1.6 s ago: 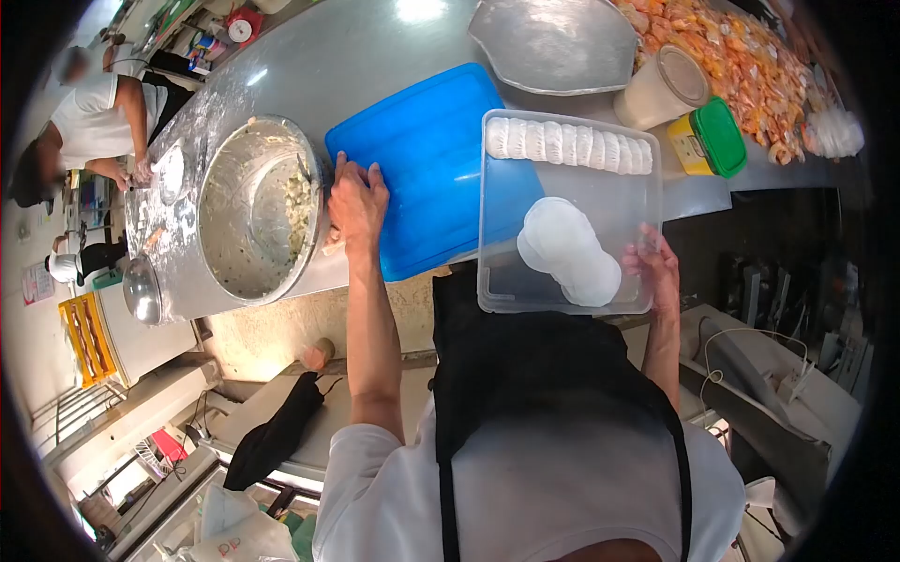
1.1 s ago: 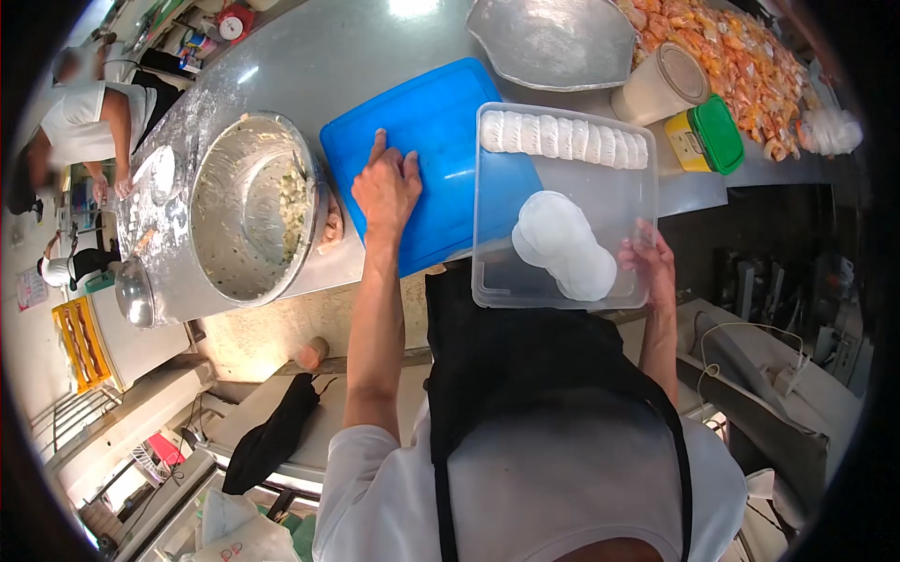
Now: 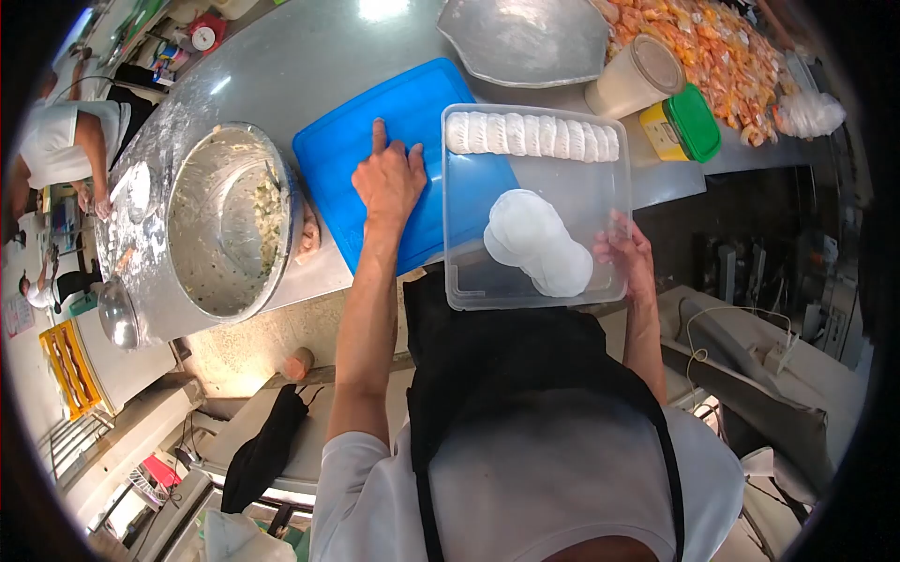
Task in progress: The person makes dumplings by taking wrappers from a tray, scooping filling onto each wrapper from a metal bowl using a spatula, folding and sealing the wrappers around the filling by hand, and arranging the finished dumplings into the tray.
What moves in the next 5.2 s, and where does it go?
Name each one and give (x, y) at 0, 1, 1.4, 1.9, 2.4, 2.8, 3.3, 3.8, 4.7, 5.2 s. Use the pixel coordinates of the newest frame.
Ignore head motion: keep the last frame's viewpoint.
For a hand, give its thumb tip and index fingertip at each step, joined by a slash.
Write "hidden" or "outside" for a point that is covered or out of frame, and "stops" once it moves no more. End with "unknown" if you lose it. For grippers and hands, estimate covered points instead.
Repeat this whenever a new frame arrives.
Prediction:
clear plastic tray: (537, 208) (538, 202) (537, 202) (536, 205) (536, 208) (537, 208) (550, 214) (579, 226) (591, 229) (592, 224)
blue plastic lid: (402, 166) (402, 170) (404, 169) (404, 167) (404, 166) (405, 166) (406, 169) (406, 176) stops
left hand: (418, 149)/(401, 160) (421, 151)/(405, 163) (422, 149)/(405, 163) (421, 147)/(405, 158) (422, 146)/(405, 162) (421, 146)/(405, 161) (377, 196)/(373, 203) (454, 269)/(441, 281) (479, 249)/(468, 260) (467, 245)/(456, 259)
right hand: (616, 237)/(612, 213) (615, 235)/(612, 212) (615, 235)/(612, 213) (614, 237)/(611, 213) (615, 242)/(611, 216) (615, 240)/(611, 214) (630, 244)/(624, 218) (650, 266)/(648, 240) (660, 269)/(655, 244) (663, 263)/(657, 236)

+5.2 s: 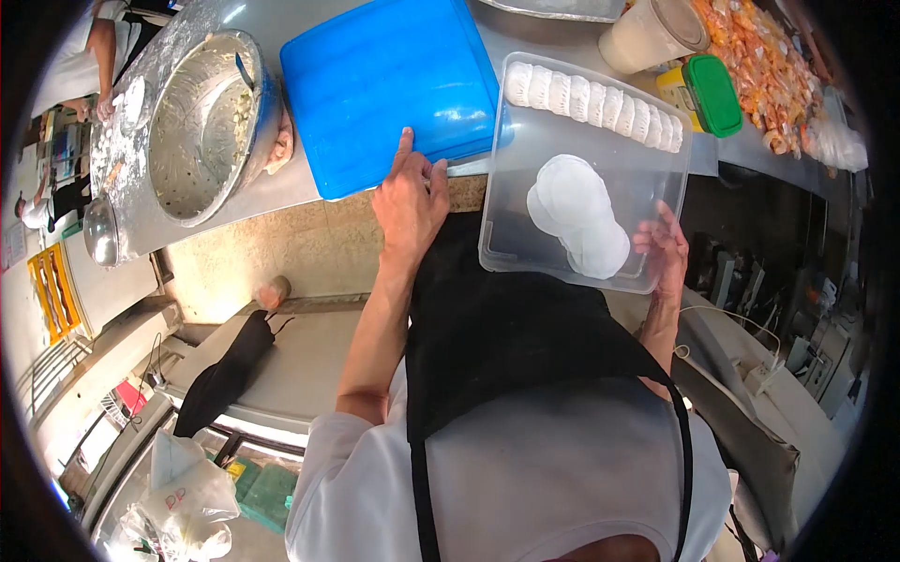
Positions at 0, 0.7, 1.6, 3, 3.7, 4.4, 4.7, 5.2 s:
clear plastic tray: (588, 174) (530, 160) (435, 127) (430, 127) (437, 131) (435, 123) stops
pleated white dumpling: (672, 133) (672, 133) (511, 37) (404, 73) (334, 106) stops
left hand: (438, 162)/(424, 176) (439, 150)/(427, 154) (320, 134)/(312, 135) (313, 132)/(315, 132) (334, 133)/(323, 89) (454, 80)/(452, 40) (475, 68)/(486, 29) (421, 110)/(419, 94)
right hand: (660, 232)/(658, 204) (627, 208)/(627, 178) (521, 47)/(524, 35) (412, 66)/(422, 72) (341, 119)/(346, 112) (493, 84)/(516, 75) (495, 70)/(517, 52) (535, 89)/(539, 70)

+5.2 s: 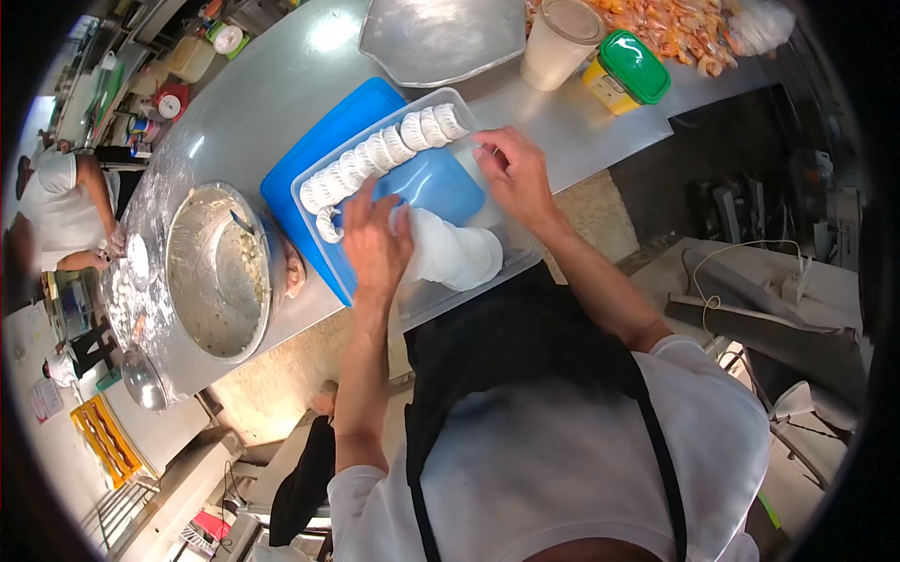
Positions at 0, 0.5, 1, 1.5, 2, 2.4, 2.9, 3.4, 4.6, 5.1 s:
clear plastic tray: (416, 208) (416, 208) (416, 208) (416, 208) (415, 208) (413, 207) (411, 210) (371, 196) stops
left hand: (399, 209)/(393, 196) (417, 192)/(407, 184) (412, 190)/(402, 177) (423, 152)/(394, 125) (398, 168)/(383, 146) (367, 196)/(339, 163) (342, 278)/(334, 277) (309, 272)/(307, 271) (370, 247)/(360, 228) (369, 234)/(364, 226)
right hand: (482, 155)/(478, 137) (450, 177)/(451, 161) (449, 162)/(450, 142) (459, 134)/(460, 111) (445, 120)/(447, 103) (469, 125)/(459, 103) (475, 143)/(468, 128) (413, 125)/(416, 112) (414, 213)/(409, 206) (405, 206)/(398, 196)

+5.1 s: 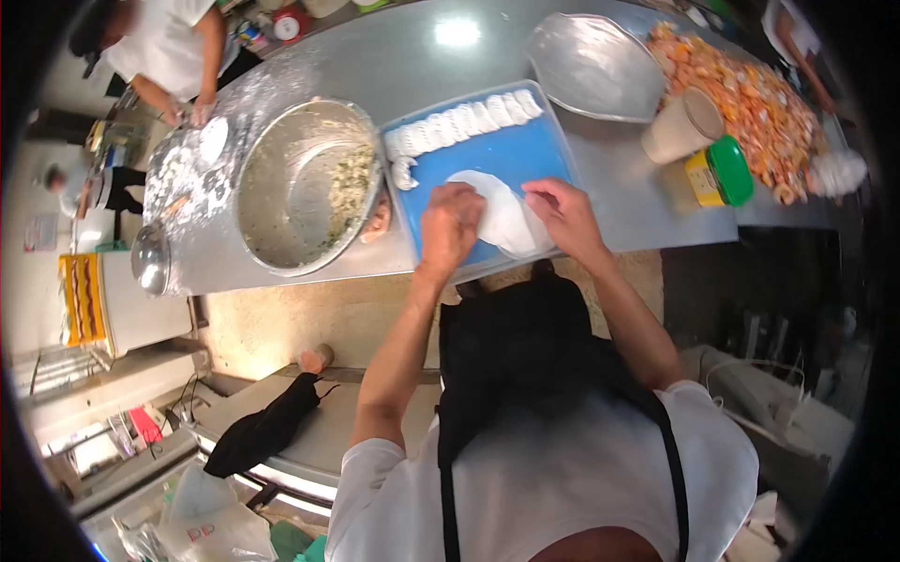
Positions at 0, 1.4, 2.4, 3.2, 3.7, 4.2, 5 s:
round white dumpling wrapper: (475, 201) (454, 237) (400, 283) (373, 295) (365, 292) (338, 311) (326, 283)
flat metal spatula: (371, 147) (371, 147) (371, 147) (345, 176) (351, 189) (339, 203) (318, 247)
left hand: (481, 213)/(481, 203) (425, 221)/(453, 207) (385, 272)/(394, 263) (354, 284)/(359, 273) (335, 281)/(350, 269) (307, 304)/(319, 290) (285, 299)/(295, 266)
right hand: (531, 202)/(527, 191) (449, 207)/(451, 206) (408, 194)/(416, 180) (350, 151)/(355, 152) (367, 155)/(370, 152) (358, 177)/(370, 174) (359, 209)/(335, 207)

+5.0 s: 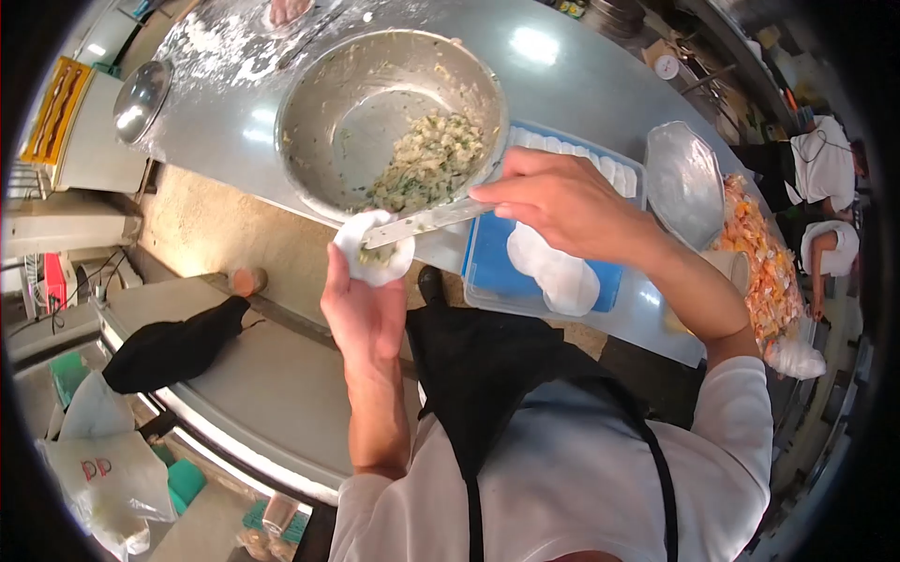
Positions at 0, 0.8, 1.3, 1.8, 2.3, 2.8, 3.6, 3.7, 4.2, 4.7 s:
round white dumpling wrapper: (374, 249) (361, 274) (371, 275) (396, 279) (443, 293) (409, 286) (404, 274) (400, 274) (409, 274) (439, 283)
flat metal spatula: (426, 221) (442, 187) (445, 183) (446, 258) (480, 277) (490, 161) (481, 155) (478, 163) (462, 248) (509, 233)
left hand: (324, 248)/(356, 214) (324, 269)/(353, 244) (335, 268)/(362, 247) (355, 268)/(392, 239) (403, 274)/(443, 257) (377, 274)/(413, 256) (371, 264)/(406, 250) (365, 266)/(395, 250) (368, 265)/(405, 243) (405, 266)/(446, 251)
right hand: (508, 213)/(480, 192) (485, 170)/(497, 168) (489, 161)/(505, 159) (509, 248)/(489, 235) (549, 268)/(533, 253) (562, 154)/(554, 150) (513, 108)/(514, 112) (509, 119)/(517, 120) (523, 226)/(509, 216) (572, 220)/(558, 204)

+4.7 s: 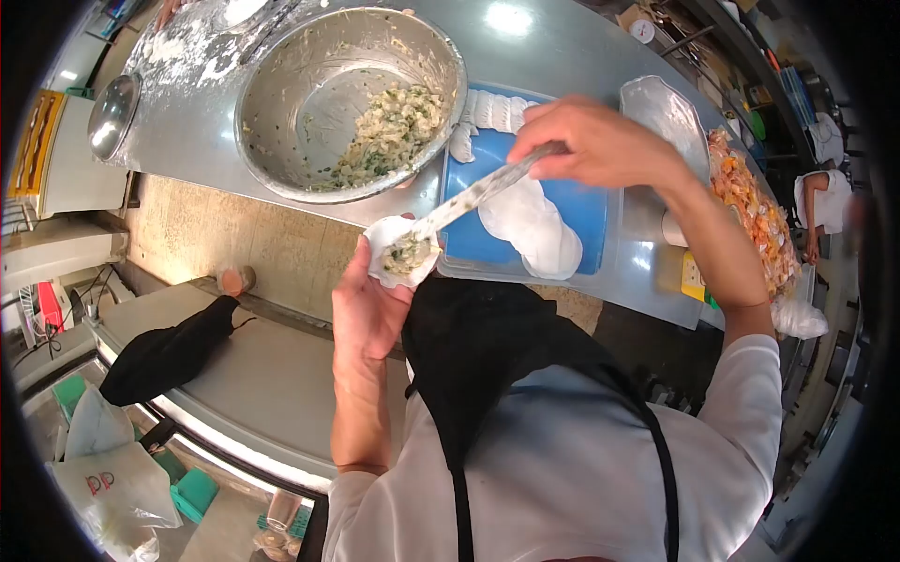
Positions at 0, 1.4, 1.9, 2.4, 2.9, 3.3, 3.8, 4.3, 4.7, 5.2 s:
round white dumpling wrapper: (401, 251) (408, 261) (418, 260) (383, 255) (379, 247) (467, 238) (548, 241) (577, 258) (576, 281) (566, 286)
flat metal spatula: (474, 194) (466, 238) (472, 222) (452, 200) (436, 117) (465, 78) stops
left hand: (363, 236)/(406, 218) (371, 244)/(406, 227) (379, 237)/(426, 228) (344, 245)/(382, 224) (334, 244)/(364, 212) (417, 222)/(459, 206) (570, 275)/(516, 190) (587, 286)/(540, 207) (591, 312)/(527, 228) (570, 318)/(536, 232)
right hand: (535, 170)/(518, 155) (538, 224)/(546, 233) (542, 199)/(529, 186) (511, 179)/(502, 174) (425, 143)/(422, 139) (494, 260)/(498, 250) (583, 285)/(597, 254) (607, 288)/(622, 276) (614, 300)/(621, 283) (612, 309)/(618, 291)

